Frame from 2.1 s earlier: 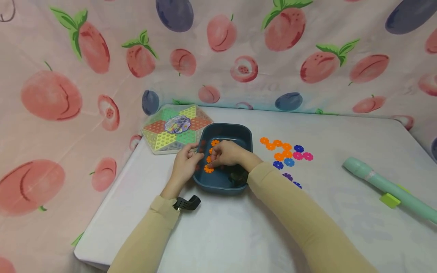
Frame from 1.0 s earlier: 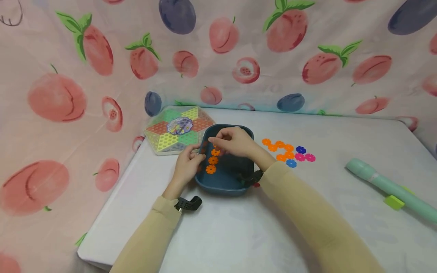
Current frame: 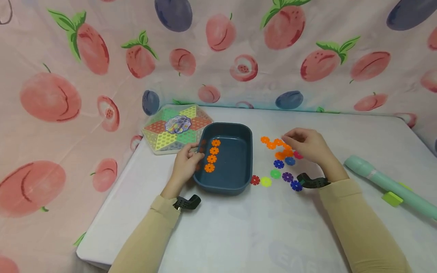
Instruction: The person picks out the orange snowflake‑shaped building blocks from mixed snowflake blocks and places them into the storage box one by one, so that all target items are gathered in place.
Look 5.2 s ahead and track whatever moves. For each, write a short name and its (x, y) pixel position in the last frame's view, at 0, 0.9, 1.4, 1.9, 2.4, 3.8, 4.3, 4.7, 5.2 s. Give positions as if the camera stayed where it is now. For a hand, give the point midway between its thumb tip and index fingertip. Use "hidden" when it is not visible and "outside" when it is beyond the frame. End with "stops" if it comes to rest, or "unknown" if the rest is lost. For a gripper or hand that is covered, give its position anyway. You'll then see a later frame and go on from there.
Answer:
orange snowflake block: (280, 155) (279, 155) (281, 156) (280, 156) (280, 155) (263, 151) (228, 146) (212, 156) (207, 176)
right hand: (283, 139) (281, 156) (282, 157) (281, 156) (282, 156) (263, 149) (230, 145) (211, 154) (207, 172)

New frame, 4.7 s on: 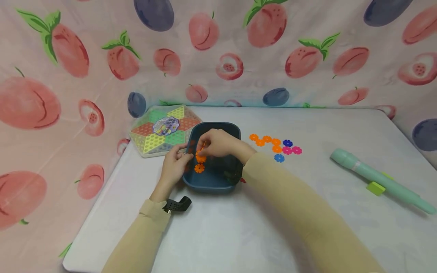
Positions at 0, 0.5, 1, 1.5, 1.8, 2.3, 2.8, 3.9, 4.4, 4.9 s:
orange snowflake block: (201, 156) (197, 176) stops
right hand: (199, 154) (196, 173) (197, 174) (198, 173) (198, 172) (197, 172) (197, 171) (211, 146) (254, 140) (278, 143)

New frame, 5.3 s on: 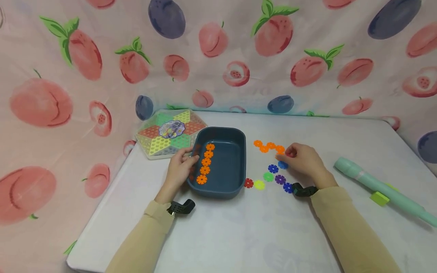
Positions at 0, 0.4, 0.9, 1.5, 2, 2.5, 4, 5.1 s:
orange snowflake block: (281, 155) (280, 154) (280, 155) (280, 155) (279, 154) (278, 152) (219, 147) (219, 148)
right hand: (283, 157) (283, 157) (283, 157) (282, 155) (281, 154) (278, 152) (218, 144) (220, 145)

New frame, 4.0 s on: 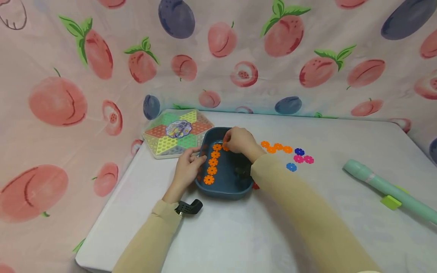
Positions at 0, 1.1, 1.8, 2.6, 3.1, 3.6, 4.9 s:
right hand: (225, 144) (227, 145) (221, 141) (276, 138) (291, 146) (288, 151) (291, 152)

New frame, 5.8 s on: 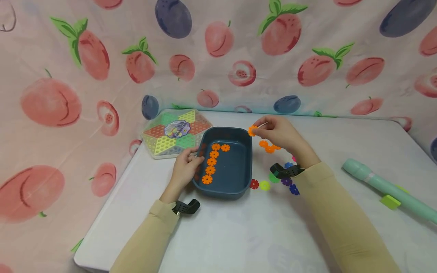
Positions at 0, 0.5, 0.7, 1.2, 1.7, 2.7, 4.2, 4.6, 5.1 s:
orange snowflake block: (253, 130) (230, 140) (224, 141) (223, 152) stops
right hand: (253, 130) (231, 138) (225, 140) (226, 149) (224, 151) (223, 153) (277, 145) (280, 147) (278, 149)

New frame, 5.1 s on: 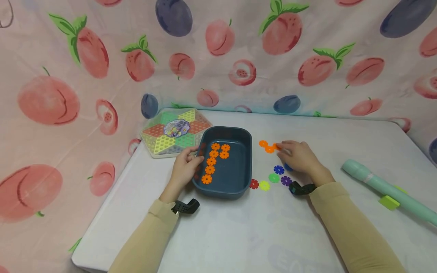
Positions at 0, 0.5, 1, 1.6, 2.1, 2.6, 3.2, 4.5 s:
orange snowflake block: (277, 146) (279, 149) (279, 152) (281, 154) (281, 154) (264, 147) (225, 151) (221, 161)
right hand: (278, 149) (280, 153) (279, 152) (280, 154) (280, 155) (263, 146) (225, 150) (219, 158)

